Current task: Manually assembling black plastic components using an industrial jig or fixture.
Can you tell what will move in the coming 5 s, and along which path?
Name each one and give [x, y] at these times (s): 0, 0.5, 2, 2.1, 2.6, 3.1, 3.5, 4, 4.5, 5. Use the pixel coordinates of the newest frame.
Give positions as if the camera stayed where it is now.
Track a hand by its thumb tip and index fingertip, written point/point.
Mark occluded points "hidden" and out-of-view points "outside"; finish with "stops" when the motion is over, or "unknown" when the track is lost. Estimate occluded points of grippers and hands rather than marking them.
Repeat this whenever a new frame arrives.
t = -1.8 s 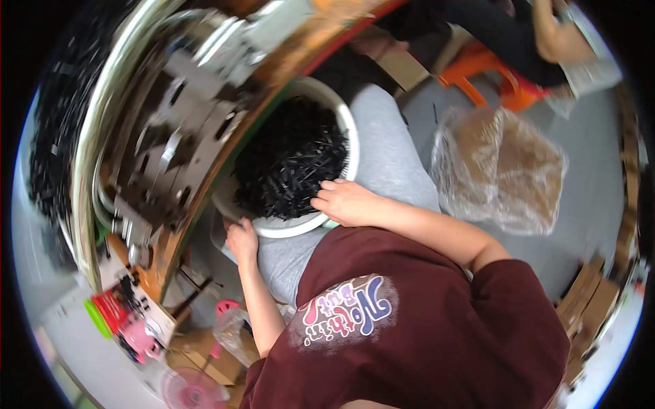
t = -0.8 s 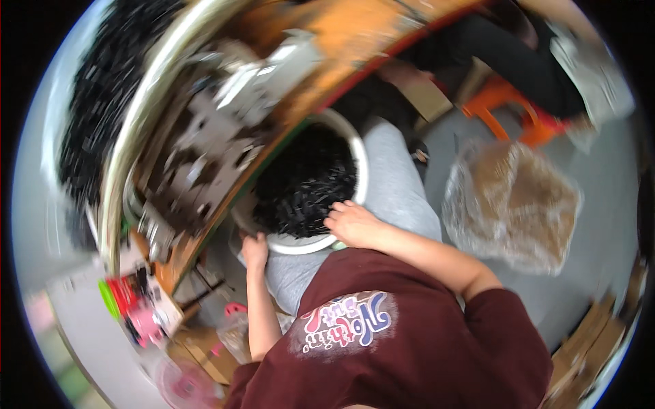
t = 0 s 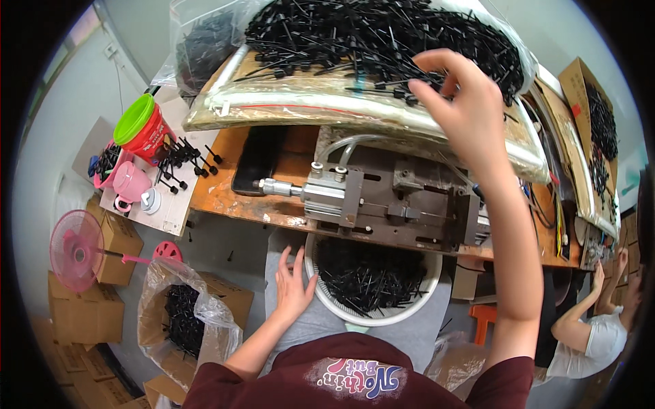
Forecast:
handful of black plastic stems: hidden [381, 56] [447, 61] [457, 47] [483, 26] [469, 47] [476, 70] [440, 190] [461, 221] [469, 251]
black plastic stem with cap: hidden hidden hidden hidden hidden hidden hidden hidden [411, 226] [402, 207]
left hand: [314, 279]/[302, 250] [330, 304]/[329, 281] [346, 303]/[357, 289] [351, 306]/[365, 294] [385, 231]/[406, 211] [413, 230]/[432, 196] [399, 190]/[403, 149] [424, 245]/[442, 223] [398, 274]/[417, 256] [385, 259]/[396, 240]
right hand: [419, 90]/[418, 66] [374, 78]/[381, 58] [435, 51]/[435, 50] [444, 44]/[443, 43] [475, 18]/[469, 22] [461, 39]/[458, 37] [472, 61]/[466, 55] [443, 199]/[447, 183] [461, 231]/[470, 220] [475, 259]/[486, 247]

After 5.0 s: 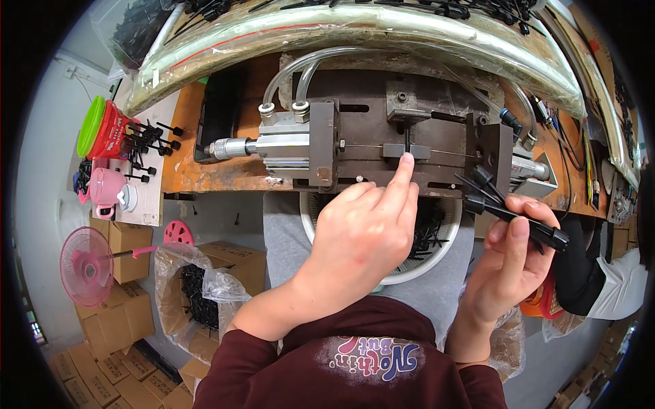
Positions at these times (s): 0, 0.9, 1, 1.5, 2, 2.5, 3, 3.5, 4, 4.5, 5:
handful of black plastic stems: [507, 210] [479, 218] [472, 218] [448, 215] [504, 204] [520, 235] [483, 224] [491, 230] [503, 234] [501, 258] [490, 248]
black plastic stem with cap: [407, 145] [408, 166] [408, 166] hidden hidden hidden hidden hidden hidden hidden hidden
black plastic stem with cap: hidden hidden hidden hidden [405, 193] [405, 146] hidden hidden hidden hidden hidden
black plastic stem with cap: hidden hidden hidden hidden hidden hidden hidden [404, 197] [378, 178] [372, 166] [369, 167]
left hand: [392, 216]/[404, 191] [425, 275]/[448, 243] [422, 285]/[446, 258] [412, 287]/[431, 260] [399, 270]/[406, 239] [404, 213]/[405, 194] [428, 279]/[430, 214] [379, 253]/[387, 219] [357, 224]/[371, 202] [352, 211]/[365, 188] [350, 213]/[363, 191]
right hand: [515, 223]/[529, 205] [479, 213]/[472, 201] [474, 211]/[465, 199] [477, 192]/[458, 169] [537, 189]/[525, 168] [501, 260]/[538, 239] [455, 271]/[473, 246] [460, 246]/[484, 243] [481, 255]/[506, 235] [485, 266]/[500, 239] [475, 247]/[487, 228]

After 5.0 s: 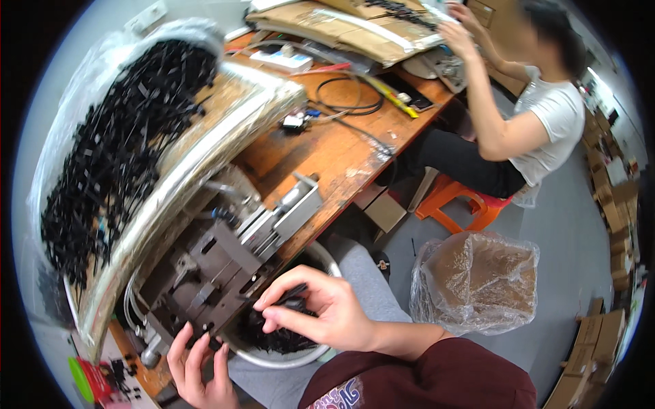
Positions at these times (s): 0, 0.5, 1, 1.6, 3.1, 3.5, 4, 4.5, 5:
handful of black plastic stems: [287, 304] [285, 291] [281, 302] [272, 310] hidden hidden hidden hidden hidden
black plastic stem with cap: [192, 321] [204, 292] [200, 287] [213, 302] hidden hidden hidden hidden hidden
black plastic stem with cap: hidden hidden hidden hidden [236, 339] [211, 283] [209, 281] hidden hidden
black plastic stem with cap: hidden hidden hidden hidden [295, 270] [295, 260] [249, 293] [224, 297] [209, 281]
left hand: [215, 346]/[202, 335] [244, 326]/[229, 315] [241, 321]/[229, 311] [279, 355]/[259, 340] [255, 358]/[223, 336] [246, 320]/[234, 310] [243, 319]/[232, 311] [285, 363]/[278, 351] [300, 364]/[290, 347]
right hand: [272, 315]/[266, 298] [293, 300]/[291, 271] [284, 299]/[283, 266] [266, 320]/[262, 274] [298, 258]/[283, 220] [352, 268]/[289, 229] [270, 329]/[252, 314] [251, 322]/[237, 314] [252, 317]/[233, 309]

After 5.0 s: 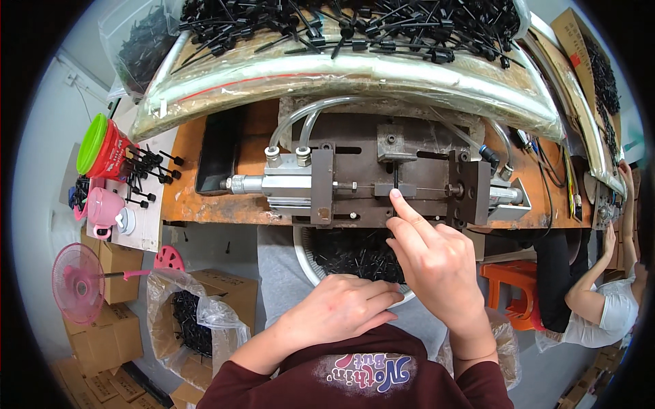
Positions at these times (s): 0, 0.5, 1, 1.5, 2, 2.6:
handful of black plastic stems: hidden hidden [397, 27] [403, 29] outside [391, 3]
left hand: [392, 319]/[398, 297] [388, 321]/[391, 312] [384, 320]/[386, 313] [381, 320]/[383, 314] [383, 321]/[386, 316] [396, 338]/[397, 329]
right hand: [404, 248]/[400, 227] [421, 23]/[380, 0] [421, 39]/[404, 14] [419, 37]/[414, 23] outside [407, 34]/[394, 22]

